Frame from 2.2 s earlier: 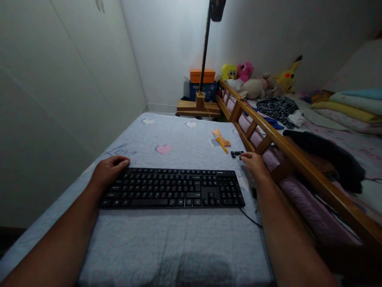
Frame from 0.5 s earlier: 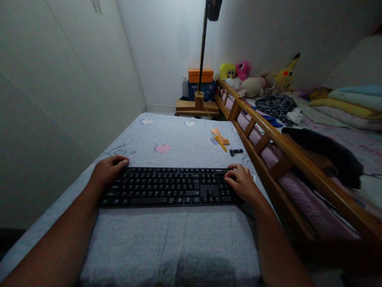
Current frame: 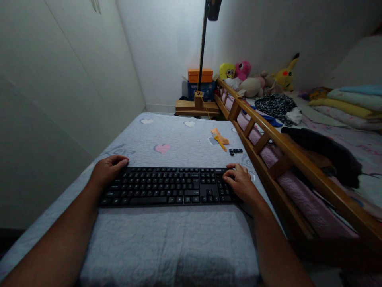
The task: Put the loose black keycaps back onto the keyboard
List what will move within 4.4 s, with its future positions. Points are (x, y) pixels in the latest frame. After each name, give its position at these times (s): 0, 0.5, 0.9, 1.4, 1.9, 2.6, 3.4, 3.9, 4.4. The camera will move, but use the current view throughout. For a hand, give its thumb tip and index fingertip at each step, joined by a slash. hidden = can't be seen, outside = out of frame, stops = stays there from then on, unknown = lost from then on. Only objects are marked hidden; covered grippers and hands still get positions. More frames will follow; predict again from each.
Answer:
right hand: (225, 177)/(223, 180) (224, 178)/(222, 179) (224, 178)/(221, 179) (225, 178)/(223, 179) (225, 179)/(226, 177) (223, 180)/(224, 178) (223, 179)/(223, 179) (225, 173)/(226, 178) (238, 156)/(239, 157)

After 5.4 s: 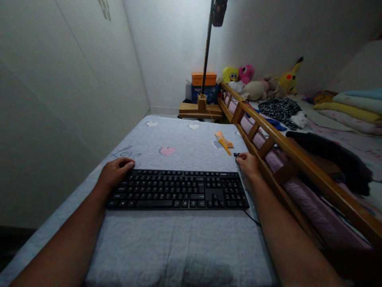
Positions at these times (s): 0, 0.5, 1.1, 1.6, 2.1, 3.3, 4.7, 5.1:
black keycap: (236, 159) (234, 173) (225, 180) (224, 183) (224, 182) (224, 183) hidden hidden
right hand: (237, 159)/(237, 157) (235, 173)/(233, 173) (228, 182)/(224, 182) (226, 184)/(223, 185) (225, 183)/(222, 185) (225, 182)/(222, 185) (234, 173)/(234, 176) (233, 173)/(234, 175)

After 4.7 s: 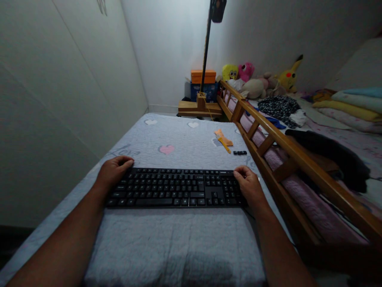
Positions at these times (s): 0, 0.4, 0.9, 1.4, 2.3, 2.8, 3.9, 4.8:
black keycap: (235, 153) (235, 153) (235, 153) (235, 153) (235, 153) (235, 153) (225, 173) (224, 175)
right hand: (234, 171)/(234, 174) (233, 171)/(234, 173) (233, 170)/(233, 173) (232, 171)/(232, 174) (237, 154)/(235, 151) (236, 154)/(234, 153) (227, 176)/(223, 173) (225, 177)/(223, 174)

